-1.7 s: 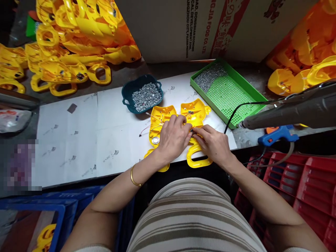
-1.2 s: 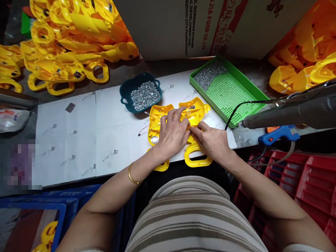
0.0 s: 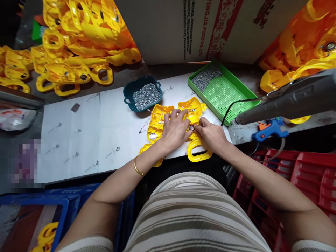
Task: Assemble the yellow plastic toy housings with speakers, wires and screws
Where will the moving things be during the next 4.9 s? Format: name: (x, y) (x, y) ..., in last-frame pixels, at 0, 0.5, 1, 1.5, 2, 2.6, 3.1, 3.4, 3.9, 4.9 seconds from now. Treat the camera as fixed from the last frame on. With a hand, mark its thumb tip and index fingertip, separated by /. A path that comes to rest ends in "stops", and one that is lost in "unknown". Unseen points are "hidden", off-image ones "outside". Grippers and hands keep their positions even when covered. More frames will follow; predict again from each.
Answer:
yellow toy housing half with handle: (157, 132) (157, 132) (157, 132) (157, 132) (157, 132) (160, 131) (168, 140) (168, 140) (167, 141) (163, 143)
small round speaker with wires: (152, 136) (152, 136) (152, 136) (152, 136) (152, 136) (152, 136) (152, 136) (163, 146) stops
left hand: (192, 129)/(190, 124) (178, 127)/(176, 122) (185, 124)/(185, 125) (195, 152)/(187, 144) (192, 149)/(188, 149) (171, 145)/(168, 139) (167, 159)/(162, 147) (165, 158)/(159, 143) (164, 157)/(153, 140) (161, 150)/(162, 149)
right hand: (197, 130)/(196, 129) (196, 127)/(193, 124) (188, 131)/(187, 130) (200, 135)/(197, 135) (197, 139)/(196, 137) (202, 143)/(199, 132) (170, 134)/(170, 131) (167, 147)/(167, 143) (167, 146)/(167, 145) (163, 153)/(164, 146)

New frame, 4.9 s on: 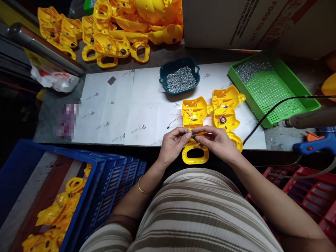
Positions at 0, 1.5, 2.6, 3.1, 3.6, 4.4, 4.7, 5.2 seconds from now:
small round speaker with wires: (192, 134) (193, 127) (193, 125) (195, 123) (193, 123) (195, 125) stops
left hand: (193, 135)/(190, 135) (192, 132)/(186, 115) (173, 128)/(174, 123) (190, 123)/(193, 127) (193, 124)/(194, 126) (194, 149)/(188, 141) (192, 146)/(189, 142) (191, 145)/(189, 144)
right hand: (194, 138)/(192, 133) (196, 130)/(195, 125) (204, 129)/(202, 126) (194, 134)/(193, 129) (191, 131)/(190, 131) (199, 133)/(197, 134) (198, 134)/(197, 135) (204, 148)/(195, 137)

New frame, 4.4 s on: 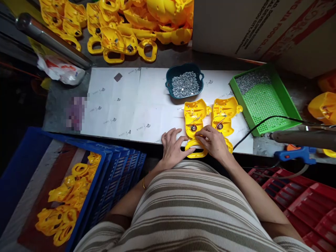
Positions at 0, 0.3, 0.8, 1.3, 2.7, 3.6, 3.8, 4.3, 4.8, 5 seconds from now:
left hand: (192, 148)/(187, 141) (190, 146)/(188, 142) (190, 145)/(188, 144) (192, 130)/(186, 121) (191, 133)/(186, 132) (192, 126)/(192, 125) (199, 119)/(200, 108) (201, 115)/(202, 114) (203, 116)/(202, 111) (204, 116)/(204, 112)
right hand: (198, 136)/(195, 136) (196, 136)/(195, 136) (201, 148)/(193, 138) (203, 119)/(201, 113) (205, 116)/(203, 115) (206, 116)/(204, 115) (206, 115)/(204, 114) (206, 115)/(204, 116) (206, 113)/(205, 115) (206, 112)/(206, 116)

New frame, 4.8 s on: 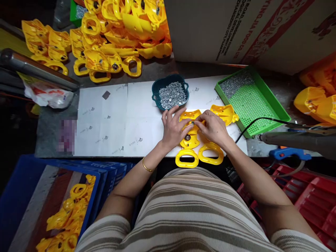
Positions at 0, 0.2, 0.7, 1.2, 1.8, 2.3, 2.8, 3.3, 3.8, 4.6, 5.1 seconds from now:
gray electric screwdriver: (304, 141) (304, 141) (304, 141) (304, 141) (304, 141) outside outside outside outside outside outside
right hand: (195, 122)/(196, 123) (195, 121)/(196, 124) (198, 124)/(196, 121) (197, 125)/(196, 121) (284, 162)/(286, 156) (290, 132)/(305, 116) (304, 128)/(323, 105) outside/(326, 127) outside (317, 148)/outside outside

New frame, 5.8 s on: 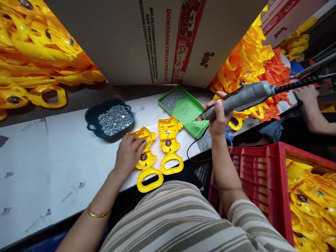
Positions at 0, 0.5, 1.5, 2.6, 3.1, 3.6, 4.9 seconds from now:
gray electric screwdriver: (239, 100) (221, 104) (218, 104) (167, 123) (172, 125) (178, 126) (218, 117)
left hand: (145, 142)/(146, 139) (147, 144)/(147, 141) (149, 145)/(150, 143) (150, 146)/(149, 148) (150, 145)/(150, 147) (147, 147)/(148, 148) (168, 138)/(170, 131)
right hand: (217, 101)/(216, 97) (203, 106)/(201, 105) (200, 106)/(200, 103) (145, 138)/(142, 128) unknown

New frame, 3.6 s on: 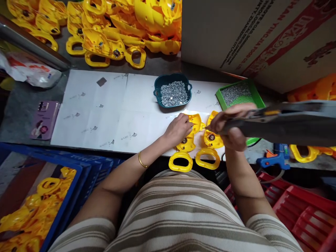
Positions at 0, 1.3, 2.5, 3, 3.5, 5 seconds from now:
gray electric screwdriver: (284, 125) outside outside outside outside outside
left hand: (190, 128)/(190, 129) (214, 129)/(218, 123) (216, 128)/(224, 124) (218, 130)/(222, 126) (218, 125)/(221, 120) (219, 124)/(218, 122)
right hand: (229, 129)/(225, 113) (282, 132)/(282, 122) (271, 140)/(281, 127) (277, 140)/(283, 127) (312, 126)/(314, 115) (287, 117)/(291, 108)

